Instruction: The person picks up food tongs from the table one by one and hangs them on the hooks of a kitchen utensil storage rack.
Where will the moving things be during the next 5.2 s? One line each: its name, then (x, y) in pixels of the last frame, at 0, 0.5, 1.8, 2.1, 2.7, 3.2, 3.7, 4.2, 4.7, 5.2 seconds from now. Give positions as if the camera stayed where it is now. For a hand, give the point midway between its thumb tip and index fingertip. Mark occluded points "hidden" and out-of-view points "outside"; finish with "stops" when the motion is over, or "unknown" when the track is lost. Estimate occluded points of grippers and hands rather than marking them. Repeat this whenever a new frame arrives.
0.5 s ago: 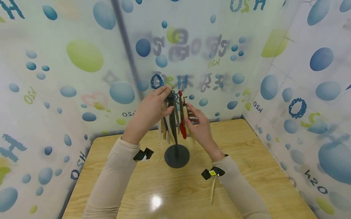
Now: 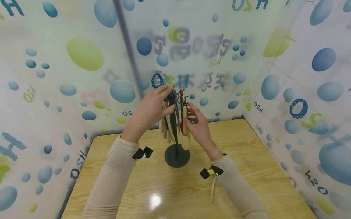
cream tongs with gray band: (214, 181) (214, 181) (214, 181) (214, 181) (220, 177) (220, 178) (219, 157) (212, 133) (205, 127) (200, 123)
right hand: (182, 111) (182, 110) (218, 141) (217, 157) (217, 159) (216, 157) (209, 130) (198, 109) (191, 104) (189, 104)

